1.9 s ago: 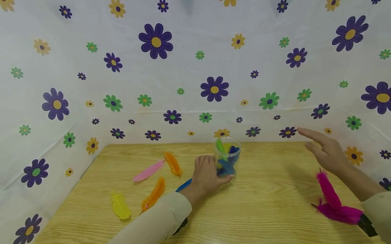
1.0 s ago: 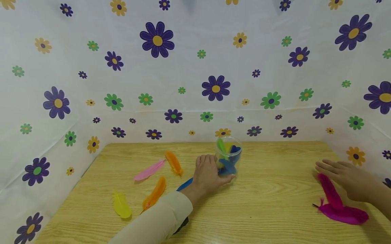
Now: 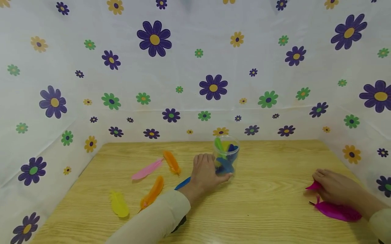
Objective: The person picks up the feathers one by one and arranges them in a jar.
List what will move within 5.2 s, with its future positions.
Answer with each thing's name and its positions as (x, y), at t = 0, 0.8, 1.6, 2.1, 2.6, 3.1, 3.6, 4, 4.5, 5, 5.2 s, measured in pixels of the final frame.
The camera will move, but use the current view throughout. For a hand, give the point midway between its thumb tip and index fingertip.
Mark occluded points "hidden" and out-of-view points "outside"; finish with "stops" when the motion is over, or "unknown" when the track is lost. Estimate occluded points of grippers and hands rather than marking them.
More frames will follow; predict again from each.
slender magenta feather: (316, 186) (298, 175) (284, 160) (280, 156) (275, 156) (270, 153) (270, 151) (269, 142) (264, 126) (251, 123) (246, 122)
right hand: (302, 182) (292, 180) (277, 169) (264, 160) (257, 156) (253, 151) (252, 145) (252, 135) (247, 120) (235, 115) (232, 115)

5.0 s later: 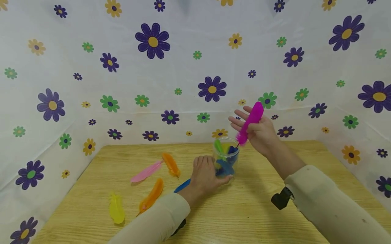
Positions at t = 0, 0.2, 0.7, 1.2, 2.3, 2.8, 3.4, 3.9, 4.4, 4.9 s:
slender magenta feather: (250, 124) (245, 123) (233, 156) stops
broad magenta feather: (322, 209) (322, 209) (322, 209) (322, 209) (322, 209) (322, 209) (322, 209) (322, 209) (333, 216) (336, 216)
right hand: (235, 116) (231, 116) (226, 123) (224, 131) (244, 137) (255, 145) (272, 157) (285, 173) (296, 196) (295, 196)

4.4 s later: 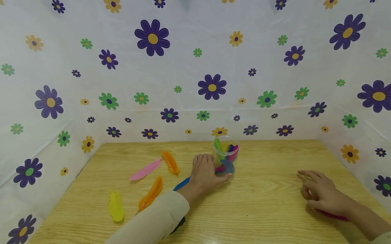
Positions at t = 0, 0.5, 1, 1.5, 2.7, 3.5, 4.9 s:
broad magenta feather: (332, 215) (334, 215) (303, 186) hidden (282, 178) (284, 157) (269, 163)
right hand: (295, 195) (294, 195) (278, 180) (277, 164) (272, 162) (270, 160) (256, 156)

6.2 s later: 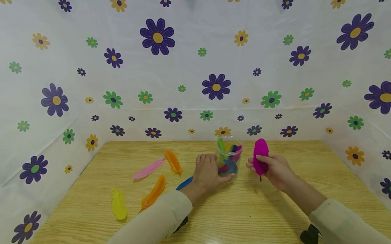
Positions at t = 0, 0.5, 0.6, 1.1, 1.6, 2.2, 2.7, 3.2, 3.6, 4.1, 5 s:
broad magenta feather: (261, 157) (260, 147) (259, 145) (252, 132) (239, 125) (221, 157) stops
right hand: (246, 153) (244, 143) (242, 141) (238, 127) (226, 119) (229, 122) (235, 132) (235, 142) (235, 150) (229, 157) (218, 157)

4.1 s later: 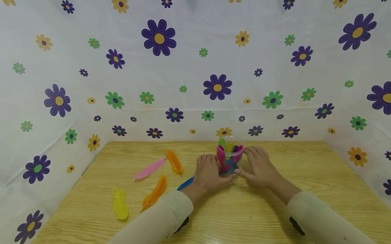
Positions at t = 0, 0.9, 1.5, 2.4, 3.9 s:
right hand: (230, 157) (220, 157) stops

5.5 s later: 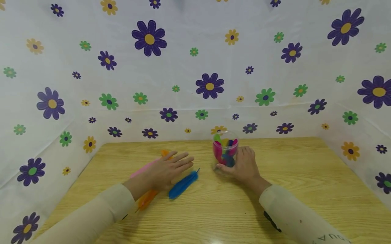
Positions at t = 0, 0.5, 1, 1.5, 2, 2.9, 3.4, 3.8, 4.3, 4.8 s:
blue feather: (184, 185) (183, 187) (184, 189) (185, 188) (191, 188) (198, 185) (196, 172) (186, 159) (177, 160) (178, 162)
left hand: (181, 167) (182, 176) (183, 178) (185, 180) (188, 183) (190, 180) (186, 172) (178, 167) (172, 159) (171, 160)

